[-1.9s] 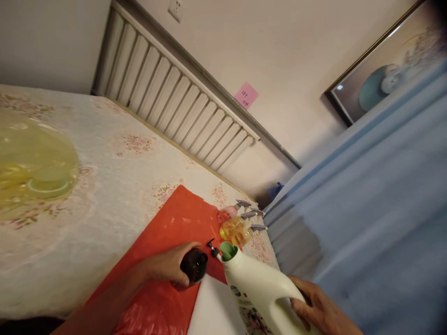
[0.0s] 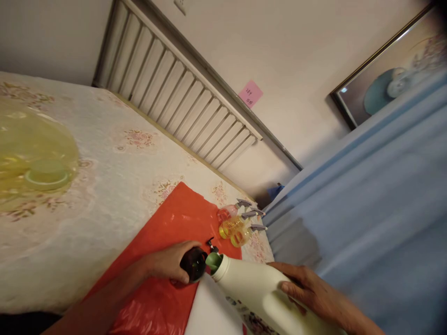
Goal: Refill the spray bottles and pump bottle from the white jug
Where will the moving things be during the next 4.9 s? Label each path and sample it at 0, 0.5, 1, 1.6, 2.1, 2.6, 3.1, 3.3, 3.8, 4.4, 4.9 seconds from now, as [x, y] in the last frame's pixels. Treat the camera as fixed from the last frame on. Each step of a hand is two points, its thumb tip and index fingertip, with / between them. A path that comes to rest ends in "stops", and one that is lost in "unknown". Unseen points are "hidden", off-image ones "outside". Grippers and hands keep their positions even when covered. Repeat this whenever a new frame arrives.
white detergent jug: [263, 297] [263, 295] [263, 293] [266, 294] [268, 294] [270, 295] [273, 296] stops
right hand: [278, 282]/[261, 271] [277, 279]/[261, 271] [277, 278]/[261, 269] [277, 276]/[261, 267] [276, 273]/[261, 267] stops

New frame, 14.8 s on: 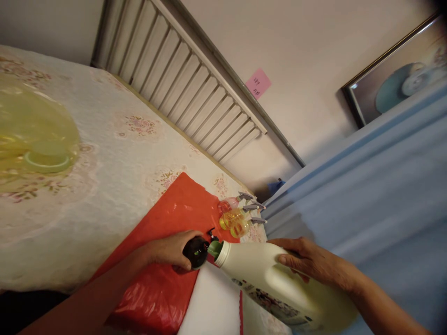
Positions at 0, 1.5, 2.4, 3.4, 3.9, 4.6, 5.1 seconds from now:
white detergent jug: [281, 281] [280, 279] [279, 284] [237, 208] [191, 203] stops
dark round pump bottle: [196, 251] [195, 252] [196, 252] [196, 255] [199, 263] [195, 262] [196, 260]
black pump head with tube: [212, 234] [212, 234] [212, 234] [212, 234] [212, 234] [217, 234] [236, 226]
left hand: [186, 269]/[206, 245] [186, 270]/[207, 246] [186, 269]/[206, 246] [192, 272]/[206, 247] [191, 287]/[208, 253] [182, 285]/[202, 240] [185, 284]/[205, 248]
right hand: [276, 256]/[265, 248] [275, 255]/[263, 247] [276, 260]/[263, 252] [257, 226]/[255, 213] [212, 222]/[210, 208] [215, 243]/[216, 232] [228, 235]/[227, 230]

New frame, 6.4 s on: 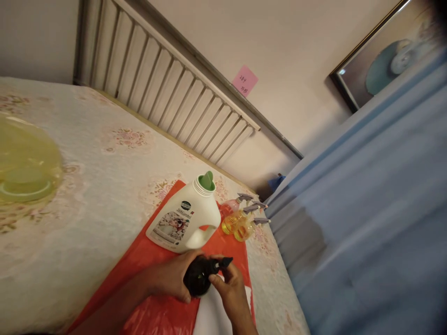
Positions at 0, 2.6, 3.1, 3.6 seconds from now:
dark round pump bottle: [198, 276] [240, 247] [243, 241] [248, 246]
black pump head with tube: [219, 265] [263, 236] [258, 229] [260, 232]
left hand: [187, 303]/[206, 259] [180, 285]/[200, 248] unknown
right hand: [210, 276]/[212, 258] [242, 246]/[247, 238] [241, 240]/[249, 231] [255, 283]/[255, 269]

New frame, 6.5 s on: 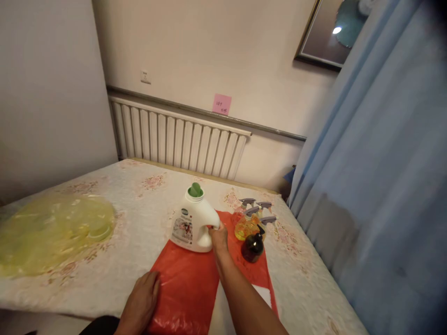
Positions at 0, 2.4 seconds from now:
white detergent jug: [193, 223] [193, 263]
dark round pump bottle: [252, 248] [243, 290]
black pump head with tube: [261, 231] [251, 256]
left hand: [159, 279]/[161, 275] [220, 302]/[219, 274]
right hand: [209, 220]/[213, 217] [240, 306]/[246, 262]

